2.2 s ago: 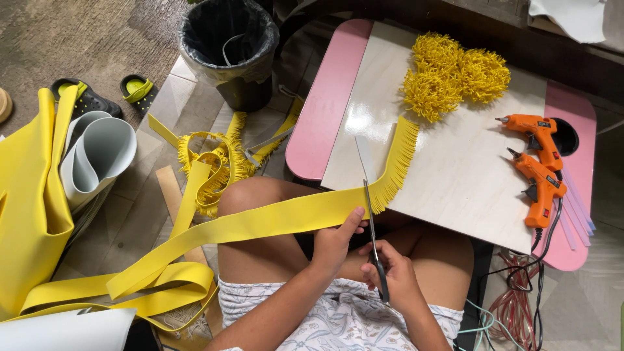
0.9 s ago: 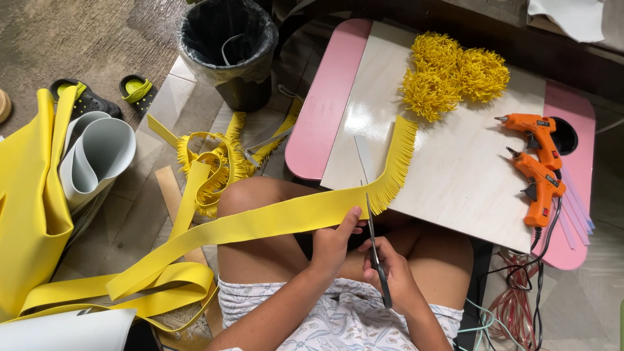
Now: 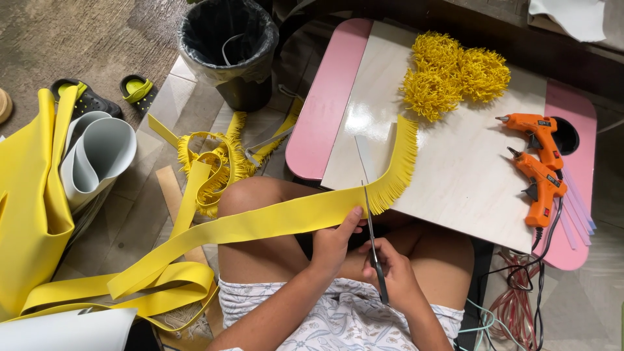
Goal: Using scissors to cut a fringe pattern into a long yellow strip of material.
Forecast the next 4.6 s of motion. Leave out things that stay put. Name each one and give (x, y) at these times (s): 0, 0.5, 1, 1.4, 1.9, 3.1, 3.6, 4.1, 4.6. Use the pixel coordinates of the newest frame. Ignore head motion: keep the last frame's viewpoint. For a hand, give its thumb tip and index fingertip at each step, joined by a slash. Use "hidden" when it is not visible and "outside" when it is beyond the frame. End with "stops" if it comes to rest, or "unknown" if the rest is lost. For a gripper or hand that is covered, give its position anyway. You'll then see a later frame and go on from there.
black-handled scissors: (373, 248) (373, 245) (373, 242) (373, 242) (372, 242) (373, 246) (372, 245) (373, 244) (384, 264)
long yellow strip with fringed end: (250, 223) (250, 223) (250, 222) (250, 224) (249, 224) (251, 224) (251, 223) (253, 225) (273, 223)
right hand: (360, 271)/(361, 252) (358, 267)/(363, 255) (356, 265)/(363, 253) (356, 266)/(362, 252) (355, 267)/(364, 252) (355, 271)/(362, 253) (358, 268)/(361, 255) (357, 265)/(362, 257) (374, 289)/(371, 267)

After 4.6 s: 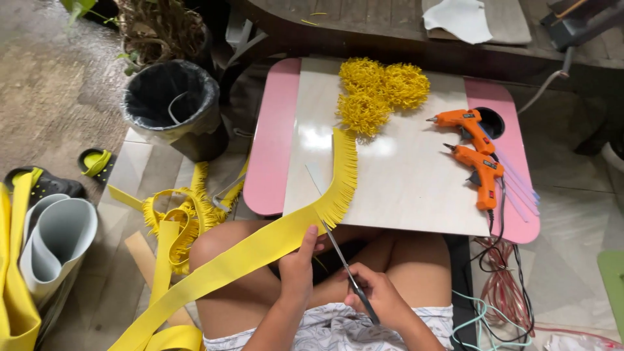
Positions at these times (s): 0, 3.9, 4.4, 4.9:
black-handled scissors: (349, 274) (369, 286) (369, 292) (371, 292)
long yellow strip with fringed end: (234, 262) (252, 217) stops
right hand: (342, 300)/(341, 280) (356, 299)/(364, 288) (355, 306)/(363, 294) (355, 305)/(363, 291)

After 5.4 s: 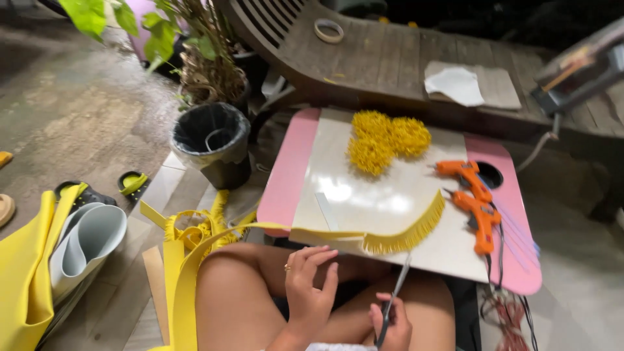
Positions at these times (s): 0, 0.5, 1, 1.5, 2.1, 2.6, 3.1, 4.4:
black-handled scissors: (393, 299) (389, 297) (345, 327) (355, 343) (365, 329) stops
long yellow strip with fringed end: (268, 228) (251, 242) (250, 261) (240, 262) (247, 268) stops
left hand: (335, 268)/(335, 254) (335, 244)/(333, 246) (330, 254)/(325, 250) (320, 265)/(318, 264) (333, 282)/(331, 280) stops
right hand: (373, 311)/(379, 298) (368, 315)/(374, 304) outside/(336, 336) outside outside/(352, 336) outside/(354, 340) outside/(354, 342) outside/(353, 339)

